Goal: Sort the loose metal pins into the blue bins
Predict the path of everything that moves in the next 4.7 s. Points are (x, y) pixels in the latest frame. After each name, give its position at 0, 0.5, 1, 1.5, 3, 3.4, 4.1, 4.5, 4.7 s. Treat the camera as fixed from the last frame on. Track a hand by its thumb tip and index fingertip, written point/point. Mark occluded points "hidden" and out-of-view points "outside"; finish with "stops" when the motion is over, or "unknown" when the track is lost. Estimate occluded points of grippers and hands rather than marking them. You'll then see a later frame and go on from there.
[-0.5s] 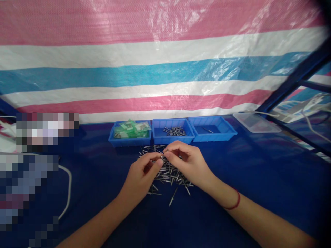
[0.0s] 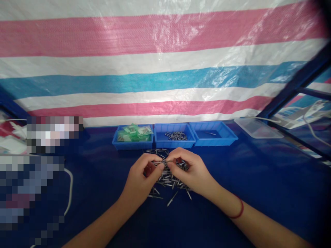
metal pin: (163, 162) (205, 123) hidden hidden hidden hidden hidden hidden hidden
metal pin: (172, 198) (172, 198) (174, 190) (163, 167) hidden hidden hidden hidden hidden
metal pin: (156, 197) (156, 197) (156, 197) (156, 197) (156, 197) (156, 191) (163, 168) (164, 169) (160, 168)
left hand: (161, 166)/(161, 163) (166, 182)/(168, 179) (172, 188)/(171, 191) (159, 164)/(160, 170) (157, 200)/(155, 187) (156, 192)/(154, 193) (161, 169)/(162, 173) (164, 173)/(163, 172) (162, 171)/(159, 169)
right hand: (170, 163)/(168, 165) (204, 130)/(198, 131) (185, 143)/(181, 149) (165, 171)/(165, 173) (205, 129)/(197, 135) (187, 143)/(183, 150) (166, 172)/(165, 171) stops

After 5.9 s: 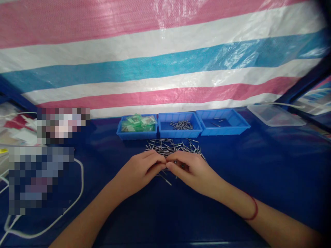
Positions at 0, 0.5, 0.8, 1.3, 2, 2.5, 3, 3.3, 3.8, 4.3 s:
metal pin: hidden hidden hidden hidden hidden (168, 157) (168, 159) (168, 160) (193, 125) hidden
left hand: (163, 165)/(165, 166) (165, 160)/(164, 156) (165, 159)/(164, 158) (165, 158)/(164, 158) (161, 171)/(162, 174) (164, 160)/(166, 163) (168, 161)/(170, 162) (169, 163)/(169, 162) (161, 161)/(161, 145) (154, 177)/(154, 180)
right hand: (169, 166)/(166, 167) (168, 164)/(166, 170) (167, 164)/(165, 170) (172, 158)/(173, 162) (218, 114)/(208, 118) (170, 160)/(167, 158) (171, 161)/(167, 161) (172, 160)/(168, 159) (196, 129)/(191, 134) (199, 129)/(191, 134)

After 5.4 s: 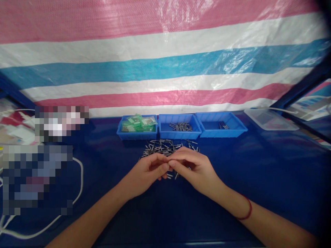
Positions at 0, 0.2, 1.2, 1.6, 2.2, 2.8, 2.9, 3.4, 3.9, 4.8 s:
metal pin: hidden hidden hidden (165, 170) (169, 161) (168, 160) (168, 159) (171, 159) hidden hidden
left hand: (172, 165)/(171, 167) (170, 165)/(169, 164) (163, 175)/(165, 173) (164, 170)/(164, 173) (166, 162)/(165, 159) (165, 160)/(162, 154) (165, 160)/(162, 153) (167, 164)/(165, 156) (166, 172)/(168, 167) (164, 166)/(162, 166)
right hand: (171, 165)/(167, 164) (172, 163)/(166, 160) (212, 120)/(202, 126) (178, 150)/(176, 157) (169, 166)/(166, 167) (172, 164)/(169, 168) (172, 163)/(170, 166) (175, 162)/(176, 168) (219, 119)/(209, 124) (180, 145)/(180, 153)

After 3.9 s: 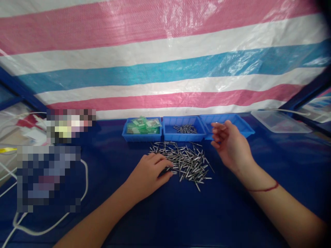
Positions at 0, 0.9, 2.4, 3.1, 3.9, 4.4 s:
metal pin: hidden (169, 168) (175, 161) (176, 152) hidden hidden
metal pin: hidden hidden hidden hidden (142, 166) (150, 165)
left hand: (171, 174)/(172, 169) (168, 168)/(167, 168) (173, 166)/(173, 165) (168, 161)/(167, 155) (142, 177)/(138, 171) (150, 166)/(147, 170)
right hand: (225, 121)/(215, 126) (185, 147)/(184, 155) (180, 162)/(175, 162) (182, 155)/(179, 157) (214, 127)/(210, 129) (186, 150)/(184, 155)

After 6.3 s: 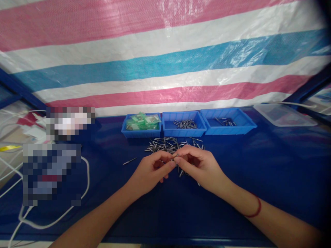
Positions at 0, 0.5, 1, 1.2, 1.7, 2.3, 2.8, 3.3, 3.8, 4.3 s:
metal pin: hidden hidden (149, 176) (149, 176) (151, 167) (153, 168) (163, 162) (173, 161) (173, 160) (183, 132)
left hand: (177, 164)/(175, 163) (171, 161)/(169, 156) (146, 174)/(145, 158) (151, 184)/(153, 162) (153, 171)/(152, 166) (153, 169)/(151, 170) (164, 163)/(164, 165) (174, 164)/(176, 167) (176, 166)/(173, 166) (172, 165)/(166, 149)
right hand: (176, 160)/(176, 162) (175, 159)/(172, 163) (214, 122)/(208, 122) (204, 127)/(198, 130) (198, 131)/(193, 136) (195, 133)/(192, 141) (186, 141)/(185, 149) (174, 162)/(175, 163) (176, 160)/(175, 162) (191, 140)/(189, 142)

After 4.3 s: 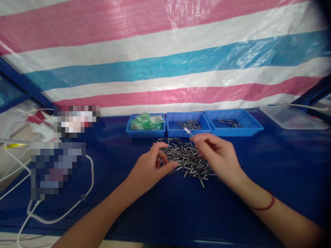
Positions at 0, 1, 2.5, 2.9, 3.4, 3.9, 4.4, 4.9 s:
metal pin: hidden hidden (176, 160) (176, 158) (181, 157) (189, 139) hidden hidden
left hand: (177, 165)/(170, 149) (168, 170)/(166, 171) (174, 160)/(175, 161) (172, 157)/(173, 157) (174, 160)/(176, 161) (173, 159)/(174, 150) (174, 170)/(176, 162) (173, 165)/(172, 166)
right hand: (196, 140)/(194, 143) (205, 131)/(202, 136) (177, 163)/(173, 164) (175, 164)/(177, 168) (185, 159)/(185, 161) (195, 138)/(193, 148) (232, 117)/(229, 118) (199, 137)/(197, 137)

